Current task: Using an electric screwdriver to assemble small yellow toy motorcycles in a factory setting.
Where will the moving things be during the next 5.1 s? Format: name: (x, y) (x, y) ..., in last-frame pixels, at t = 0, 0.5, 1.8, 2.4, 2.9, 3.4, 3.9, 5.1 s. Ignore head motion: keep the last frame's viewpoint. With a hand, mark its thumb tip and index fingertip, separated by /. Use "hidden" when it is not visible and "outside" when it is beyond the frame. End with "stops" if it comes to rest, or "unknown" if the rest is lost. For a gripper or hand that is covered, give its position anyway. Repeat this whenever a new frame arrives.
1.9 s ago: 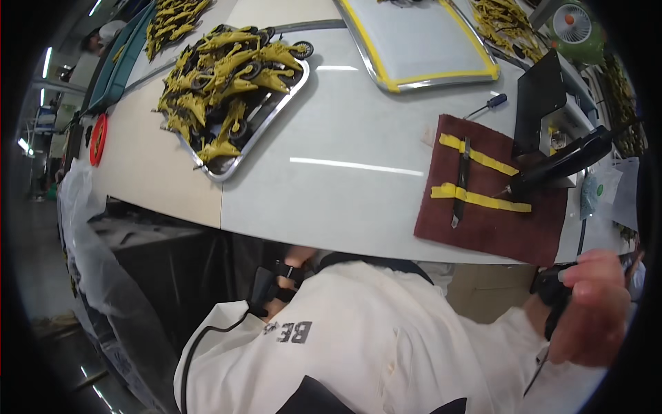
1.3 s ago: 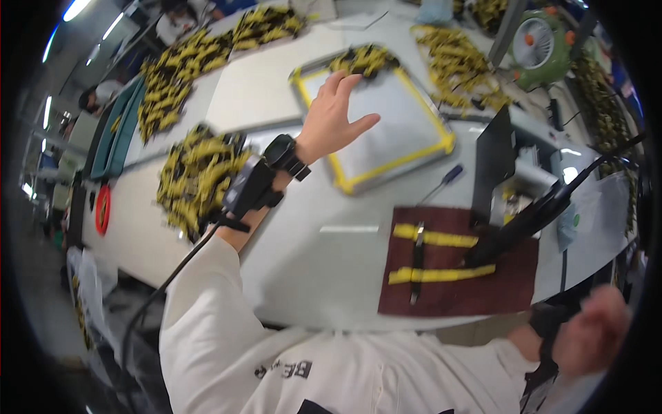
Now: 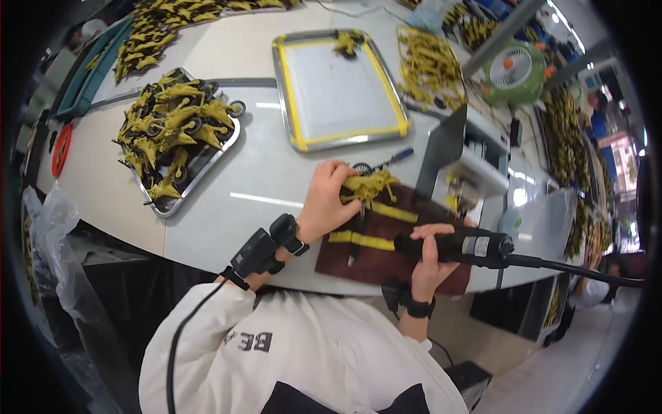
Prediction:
black electric screwdriver: (457, 247) (457, 262) (459, 237) (455, 254) (456, 249) (488, 263) (488, 257) (465, 221)
yellow toy motorcycle: (372, 186) (374, 210) (357, 210) (357, 210) (357, 210) (374, 221) (374, 216) (382, 222)
yellow toy motorcycle: (362, 188) (361, 213) (310, 201) stops
yellow toy motorcycle: (348, 43) (348, 43) hidden (276, 147) (272, 178) stops
left hand: (354, 198)/(353, 174) (366, 224)/(364, 202) (348, 49)/(351, 32) (272, 158)/(285, 133) (338, 232)/(348, 180) (361, 253)/(389, 202) (338, 228)/(346, 173) (361, 268)/(387, 236)
right hand: (429, 234)/(466, 215) (436, 245)/(472, 234) (424, 240)/(466, 228) (433, 238)/(473, 227) (440, 236)/(475, 223) (512, 288)/(523, 249) (512, 272)/(522, 240) (491, 264)/(510, 203)

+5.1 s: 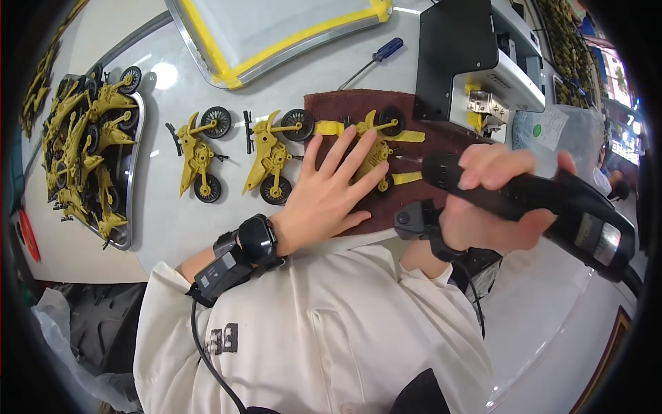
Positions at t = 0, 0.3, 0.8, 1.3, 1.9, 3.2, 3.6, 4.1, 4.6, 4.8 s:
black electric screwdriver: (530, 203) (511, 181) (487, 155) (581, 187) (529, 169) (567, 172) (566, 194) (549, 185) (515, 195) (503, 173)
left hand: (361, 215)/(386, 170) (359, 206)/(381, 168) (365, 202)/(382, 167) (366, 201)/(387, 155) (367, 200)/(386, 152) (366, 200)/(386, 155) (362, 200)/(387, 162) (363, 201)/(388, 164) (361, 201)/(386, 165) (360, 201)/(383, 166)
right hand: (551, 267)/(573, 154) (524, 232)/(541, 112) (433, 179)/(485, 86) (614, 204)/(615, 161) (545, 178)/(551, 108) (576, 151)/(579, 136) (592, 201)/(595, 164) (567, 177)/(567, 143) (517, 208)/(521, 134) (485, 171)/(496, 118)

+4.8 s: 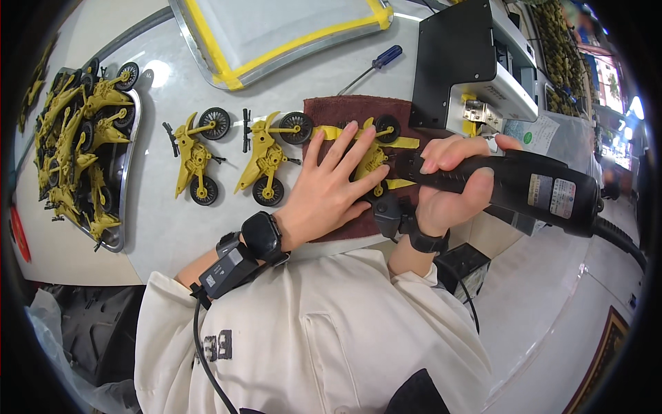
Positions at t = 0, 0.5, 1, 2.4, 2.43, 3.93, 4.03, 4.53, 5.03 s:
black electric screwdriver: (504, 184) (526, 233) (567, 191) (492, 245) (501, 245) (495, 241) (492, 240) (487, 227) (492, 242)
left hand: (358, 207)/(384, 173) (361, 205)/(385, 173) (358, 205)/(385, 172) (353, 194)/(383, 157) (353, 194)/(383, 158) (367, 200)/(367, 184) (365, 200)/(363, 187) (361, 195)/(358, 187) (360, 200)/(364, 188)
right hand: (489, 182)/(498, 132) (538, 242)/(553, 196) (582, 176)/(587, 157) (453, 236)/(504, 199) (464, 237)/(513, 199) (521, 269)/(528, 202) (518, 269)/(526, 201) (505, 258)/(515, 179) (515, 269)/(524, 202)

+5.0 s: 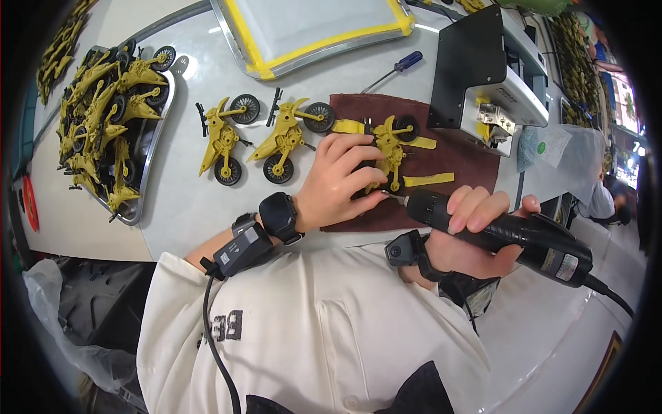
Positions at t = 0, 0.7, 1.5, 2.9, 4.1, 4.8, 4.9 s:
black electric screwdriver: (501, 234) (501, 247) (502, 242) (527, 249) (523, 234) (553, 234) (540, 250)
yellow toy motorcycle: (389, 150) (387, 152) (388, 151) (394, 148) (153, 169) stops
yellow toy motorcycle: (221, 139) (221, 139) (221, 139) (221, 139) (209, 146) (372, 173) (380, 170)
left hand: (376, 194)/(381, 182) (375, 200)/(380, 193) (378, 198)/(387, 190) (387, 184)/(402, 132) (209, 165)/(201, 112) (357, 213)/(385, 146) (356, 205)/(386, 141)
right hand: (522, 261)/(531, 196) (518, 274)/(533, 206) (521, 271)/(536, 205) (548, 256)/(557, 218) (534, 224)/(544, 201) (551, 224)/(567, 180) (537, 255)/(558, 190)

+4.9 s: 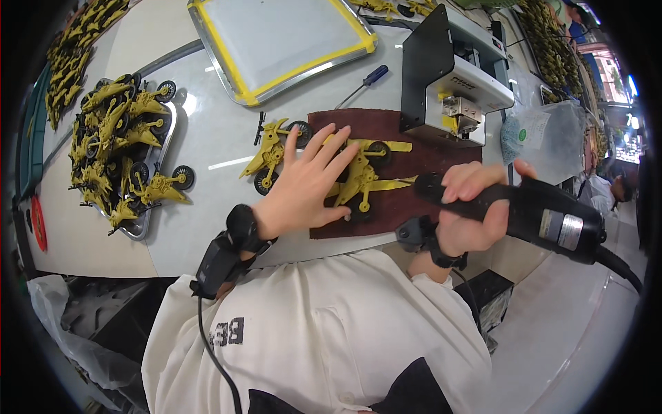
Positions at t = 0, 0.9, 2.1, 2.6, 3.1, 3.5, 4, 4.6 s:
black electric screwdriver: (514, 210) (477, 185) (480, 190) (479, 195) (465, 180) (542, 182) (489, 218) (463, 178)
left hand: (341, 211)/(358, 147) (356, 211)/(360, 150) (362, 210)/(369, 150) (360, 209)/(370, 154) unknown
right hand: (507, 211)/(521, 150) (447, 179)/(472, 135) (486, 218)/(486, 128) (492, 218)/(491, 143) (441, 183)/(458, 137) (563, 180)/(560, 146) (495, 244)/(496, 159) (470, 196)/(467, 123)

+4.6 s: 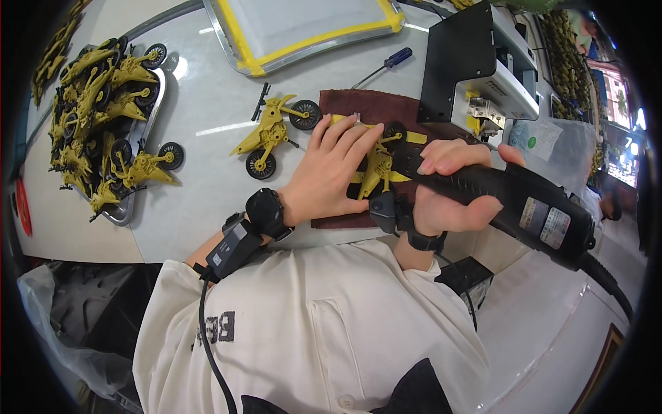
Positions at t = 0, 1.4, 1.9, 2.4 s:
black electric screwdriver: (496, 197) (515, 189) (503, 189) (503, 190)
left hand: (365, 197)/(381, 127) (372, 197)/(381, 131) (367, 174)/(368, 156) (361, 171)/(365, 163)
right hand: (505, 221)/(507, 138) (524, 196)/(517, 127) (541, 228)/(526, 133) (541, 224)/(523, 138)

